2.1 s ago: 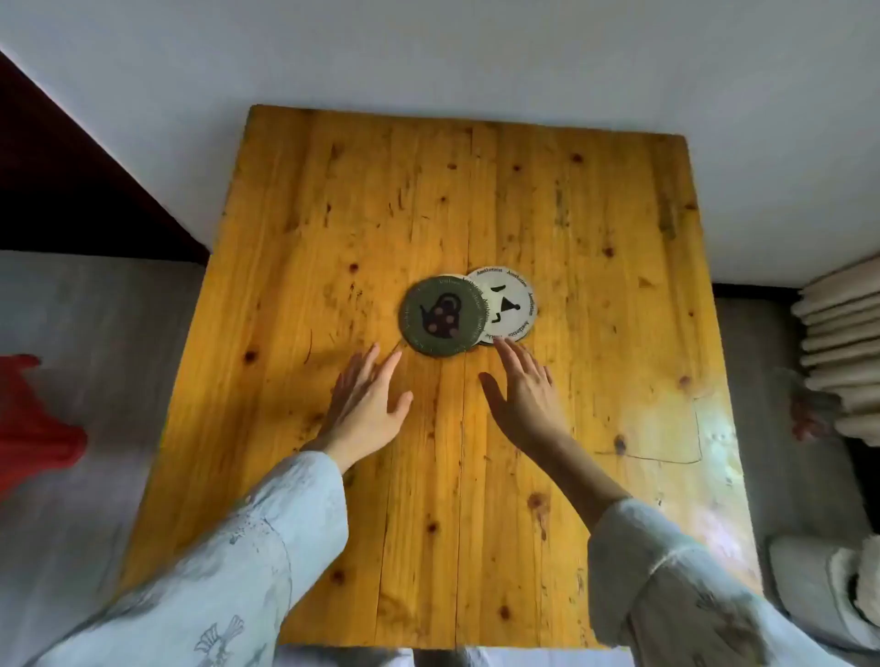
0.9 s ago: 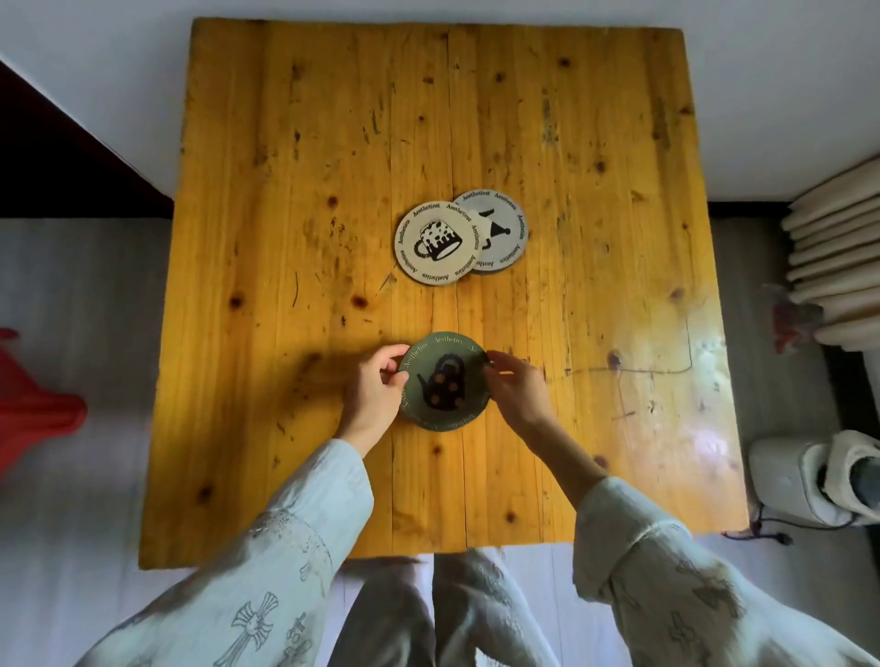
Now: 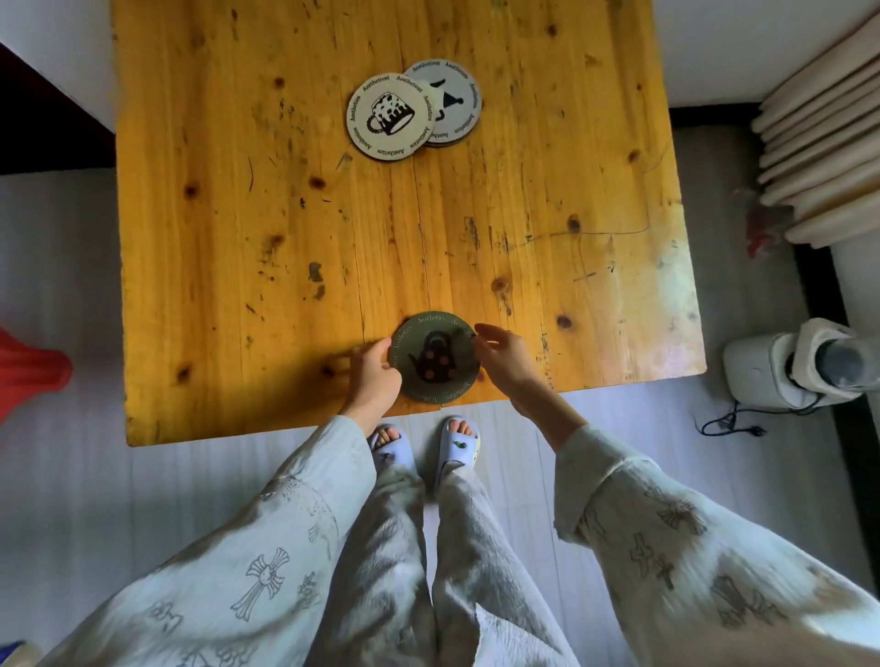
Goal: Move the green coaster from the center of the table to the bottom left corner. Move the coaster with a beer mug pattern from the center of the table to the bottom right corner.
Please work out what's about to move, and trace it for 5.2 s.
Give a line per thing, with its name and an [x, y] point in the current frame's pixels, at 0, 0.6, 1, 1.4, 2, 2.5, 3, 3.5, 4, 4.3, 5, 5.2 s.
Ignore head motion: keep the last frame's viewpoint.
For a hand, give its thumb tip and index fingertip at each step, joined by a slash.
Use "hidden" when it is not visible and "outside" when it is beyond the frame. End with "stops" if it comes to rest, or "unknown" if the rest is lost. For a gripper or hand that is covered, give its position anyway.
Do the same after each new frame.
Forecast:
left hand: [382, 372]/[388, 336] [395, 391]/[392, 351] [392, 379]/[390, 346] [374, 355]/[377, 336] [775, 350]/[768, 330] outside outside outside [664, 87]/[627, 94] [550, 151]/[497, 157] [508, 187]/[426, 179] [510, 187]/[426, 179]
right hand: [477, 338]/[475, 328] [478, 358]/[471, 345] [474, 359]/[471, 344] [518, 375]/[513, 363] outside outside outside outside outside/[652, 4] [548, 48]/[526, 65] [409, 140]/[346, 106] [406, 139]/[339, 108]

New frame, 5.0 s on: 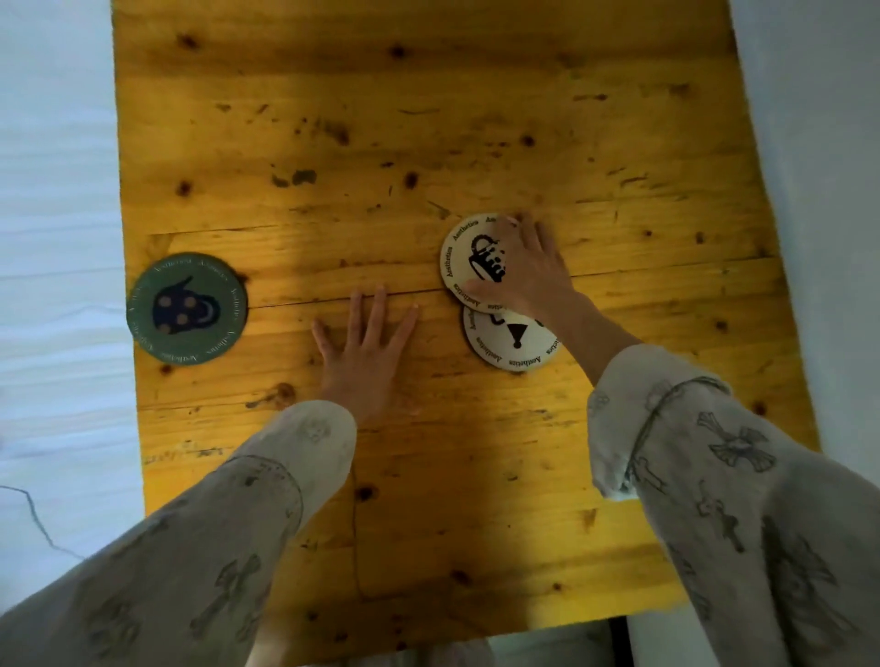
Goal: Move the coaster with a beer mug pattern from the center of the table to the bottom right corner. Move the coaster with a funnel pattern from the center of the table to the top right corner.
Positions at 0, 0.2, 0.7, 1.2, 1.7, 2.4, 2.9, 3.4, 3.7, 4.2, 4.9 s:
cream beer mug coaster: [488, 261] [487, 263] [517, 330] [523, 518] [504, 563] [513, 568] stops
gray funnel pattern coaster: [512, 325] [512, 325] [512, 325] [512, 325] [512, 325] [512, 325] [512, 325] [512, 325] [512, 325] [512, 318] [571, 337]
left hand: [423, 408]/[412, 300] [423, 410]/[411, 299] [439, 380]/[419, 325] [474, 526]/[467, 494] [467, 564]/[475, 533] [489, 593]/[508, 555] [483, 586]/[489, 539] [459, 540]/[455, 501] [447, 412]/[451, 345] [448, 397]/[448, 300] [471, 357]/[461, 299]
right hand: [466, 283]/[503, 211] [469, 280]/[500, 203] [560, 324]/[557, 312] [587, 558]/[587, 555] [570, 604]/[558, 587] [577, 603]/[560, 598] [580, 599]/[558, 593] [588, 574]/[577, 549] [571, 424]/[574, 395] [513, 332]/[561, 291] [612, 332]/[604, 314]

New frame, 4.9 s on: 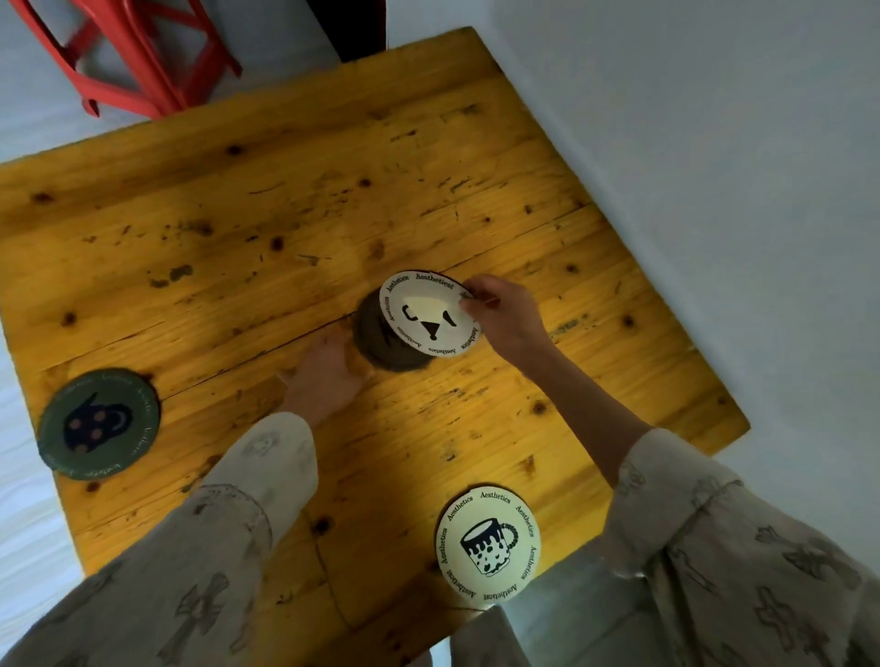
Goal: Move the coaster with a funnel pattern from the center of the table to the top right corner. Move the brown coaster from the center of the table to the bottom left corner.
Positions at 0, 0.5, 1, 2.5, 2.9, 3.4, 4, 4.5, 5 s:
gray funnel pattern coaster: [430, 314] [561, 273] [579, 254] [577, 224] [574, 225] [567, 222] stops
left hand: [374, 367]/[351, 324] [518, 263]/[516, 248] [547, 227]/[546, 212] [578, 263]/[576, 217] [577, 264]/[573, 213] [532, 332]/[522, 295] [107, 575]/[112, 526] outside outside
right hand: [464, 299]/[457, 288] [608, 271]/[593, 261] [616, 265]/[614, 257] [592, 315]/[615, 255] [593, 314]/[616, 255] [572, 343]/[575, 316] [201, 567]/[218, 516] outside outside

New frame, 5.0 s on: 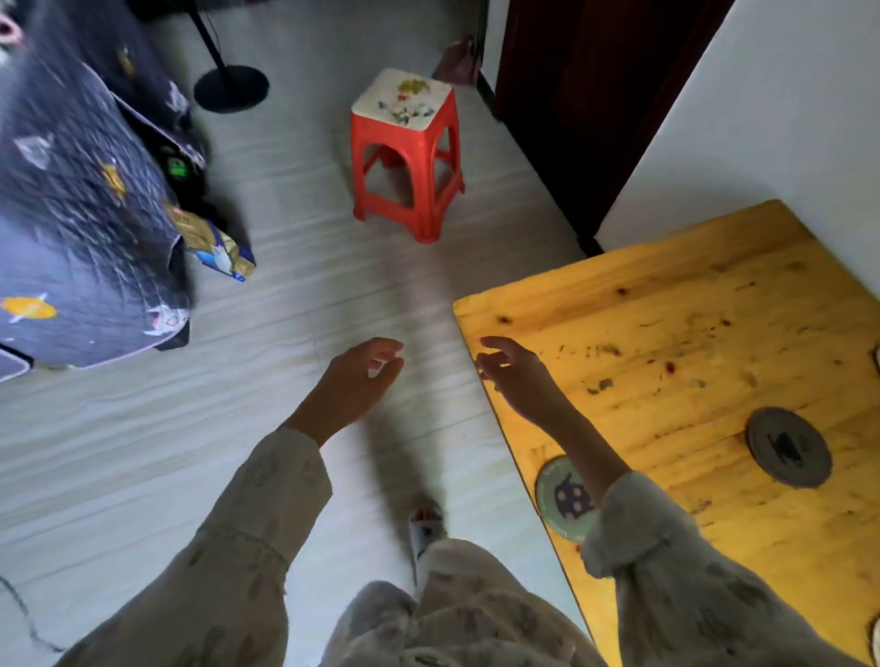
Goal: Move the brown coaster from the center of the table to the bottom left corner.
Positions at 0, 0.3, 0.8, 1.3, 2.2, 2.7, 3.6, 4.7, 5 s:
brown coffee cup coaster: [788, 447] [788, 447] [788, 447] [788, 447] [788, 447] [788, 445] [687, 315] [661, 281] [661, 270]
left hand: [399, 361]/[404, 348] [394, 234]/[400, 232] [450, 86]/[462, 89] [612, 86]/[621, 96] [735, 277]/[763, 300] [699, 326]/[769, 351] [696, 282]/[706, 298] [655, 251]/[670, 269] [681, 249]/[696, 273]
right hand: [477, 355]/[477, 341] [462, 244]/[465, 239] [506, 118]/[520, 118] [636, 136]/[647, 149] [755, 329]/[760, 356] [758, 402]/[800, 447] [665, 297]/[666, 308] [665, 301]/[665, 316] [640, 283]/[646, 305]

